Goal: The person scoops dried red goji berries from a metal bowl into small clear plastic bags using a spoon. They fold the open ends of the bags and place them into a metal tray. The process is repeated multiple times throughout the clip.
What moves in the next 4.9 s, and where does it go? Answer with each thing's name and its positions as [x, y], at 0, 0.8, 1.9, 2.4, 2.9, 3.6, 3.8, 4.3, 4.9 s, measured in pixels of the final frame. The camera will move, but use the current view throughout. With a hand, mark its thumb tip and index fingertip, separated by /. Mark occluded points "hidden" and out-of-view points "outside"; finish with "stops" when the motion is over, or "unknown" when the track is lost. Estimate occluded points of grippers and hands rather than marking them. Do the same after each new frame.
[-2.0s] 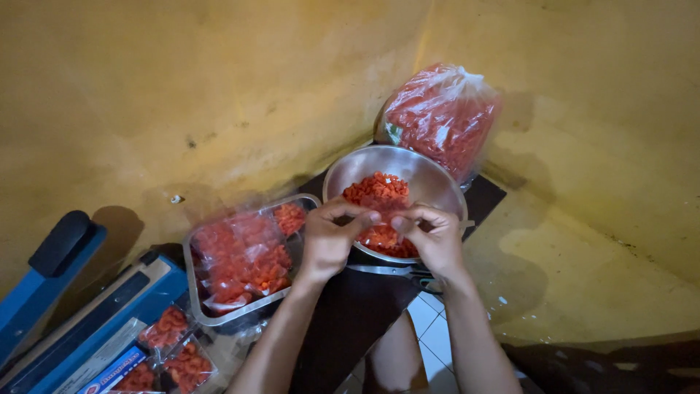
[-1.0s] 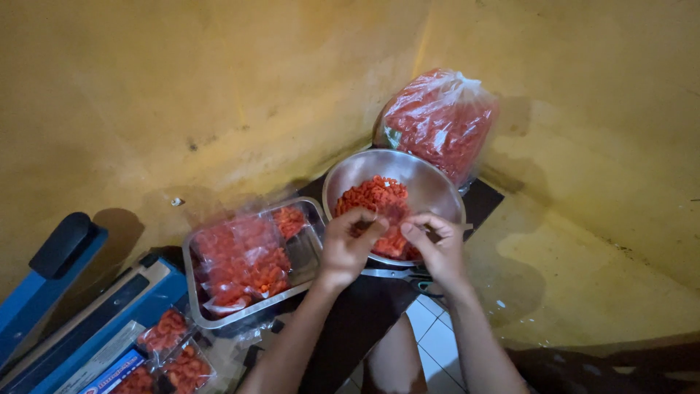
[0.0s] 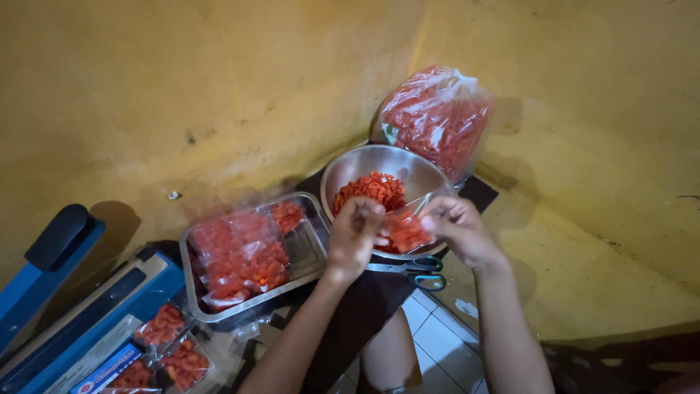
small clear bag of goji berries: [406, 230] [409, 228] [406, 233] [410, 232] [410, 235] [408, 228] [411, 233] [420, 246] [420, 251]
left hand: [381, 206]/[381, 208] [411, 245]/[401, 212] [400, 214]/[403, 211] [401, 213]/[401, 208] [404, 223]/[406, 221] [394, 223]/[382, 201] [400, 226]/[382, 194] [416, 237]/[416, 229] [418, 238]/[418, 230]
right hand: [418, 223]/[419, 215] [419, 213]/[419, 207] [424, 213]/[423, 219] [430, 210]/[423, 222] [434, 221]/[433, 227] [426, 229]/[432, 222] [427, 230]/[429, 226] [433, 238]/[433, 231] [432, 241]/[430, 233]

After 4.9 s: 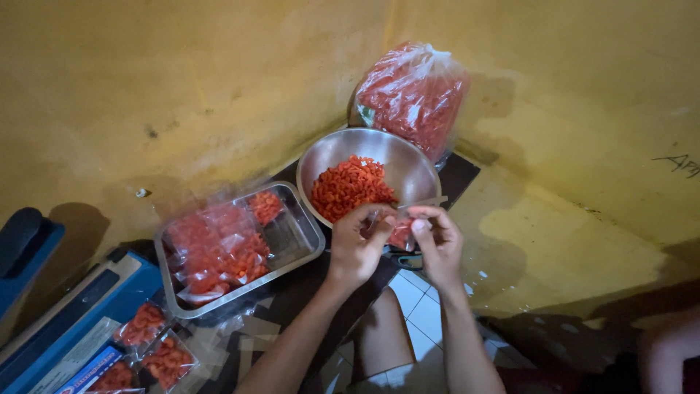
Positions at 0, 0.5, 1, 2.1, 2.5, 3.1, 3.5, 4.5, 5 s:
small clear bag of goji berries: [399, 231] [403, 223] [398, 218] [396, 215] [399, 222] [395, 223] [375, 235] [287, 266] [271, 220]
left hand: [396, 217]/[396, 210] [407, 230]/[402, 215] [409, 228]/[398, 218] [397, 220]/[394, 200] [403, 238]/[399, 204] [396, 226]/[395, 197] [364, 246]/[370, 215] [271, 267]/[267, 261] [288, 286]/[282, 272]
right hand: [410, 219]/[408, 212] [421, 228]/[421, 223] [408, 229]/[408, 222] [418, 228]/[437, 200] [409, 227]/[414, 217] [394, 242]/[410, 199] [384, 243]/[385, 215] [308, 247]/[309, 244] [285, 216]/[287, 220]

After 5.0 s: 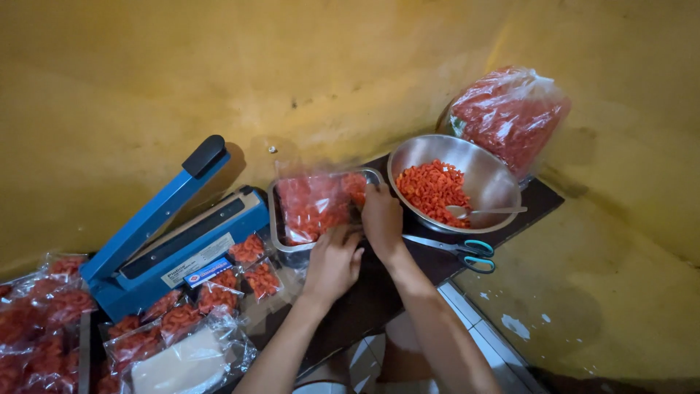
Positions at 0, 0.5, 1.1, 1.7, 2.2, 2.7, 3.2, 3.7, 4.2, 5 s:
small clear plastic bag: hidden hidden hidden hidden hidden hidden hidden [223, 336] [249, 314] [333, 277]
left hand: [363, 249]/[360, 236] [365, 253]/[364, 239] [365, 255]/[362, 243] [333, 294]/[328, 298] [189, 366]/[179, 361] [168, 386]/[157, 373] [139, 393]/[144, 382] [141, 393]/[146, 384] [165, 373]/[150, 371] [317, 287]/[292, 249]
right hand: [370, 194]/[370, 197] [364, 192]/[380, 170] [359, 206]/[357, 201] [426, 284]/[411, 268] [232, 342]/[210, 342] [250, 325]/[247, 331] [225, 341]/[226, 327] [238, 325]/[230, 319] [259, 294]/[257, 290] [368, 271]/[365, 272]

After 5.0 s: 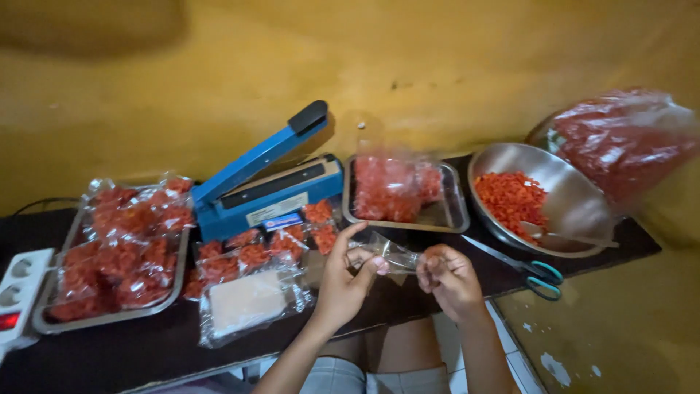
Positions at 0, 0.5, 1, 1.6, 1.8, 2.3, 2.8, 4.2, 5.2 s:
small clear plastic bag: [394, 256] [490, 266] [567, 268] [594, 237] [580, 223] [560, 212] [551, 202] [542, 206] [538, 200]
metal spoon: [561, 235] [561, 235] [561, 235] hidden hidden hidden hidden [553, 225] [580, 214]
left hand: [380, 259]/[365, 219] [479, 264]/[471, 223] [580, 271]/[577, 257] [602, 230]/[608, 233] [594, 224]/[591, 229] [572, 203]/[570, 204] [549, 192]/[542, 198] [528, 192]/[534, 195] [532, 190]/[527, 195]
right hand: [427, 260]/[424, 261] [513, 281]/[504, 268] [563, 267]/[562, 264] [575, 243]/[572, 235] [568, 234]/[559, 231] [558, 219]/[553, 212] [562, 215]/[556, 210] [566, 219]/[569, 230] [612, 212]/[609, 212]

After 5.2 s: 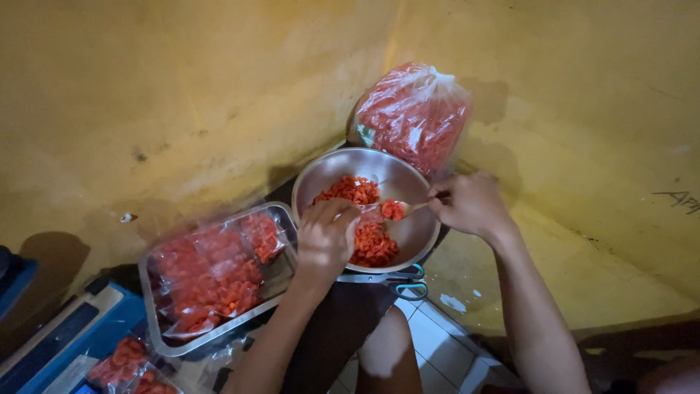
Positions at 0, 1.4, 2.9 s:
metal spoon: [410, 207] [388, 207] [395, 202]
left hand: [358, 215]/[357, 218] [379, 234]/[373, 211] [360, 213]/[366, 199]
right hand: [431, 203]/[429, 202] [404, 208]/[419, 211] [416, 201]/[429, 208]

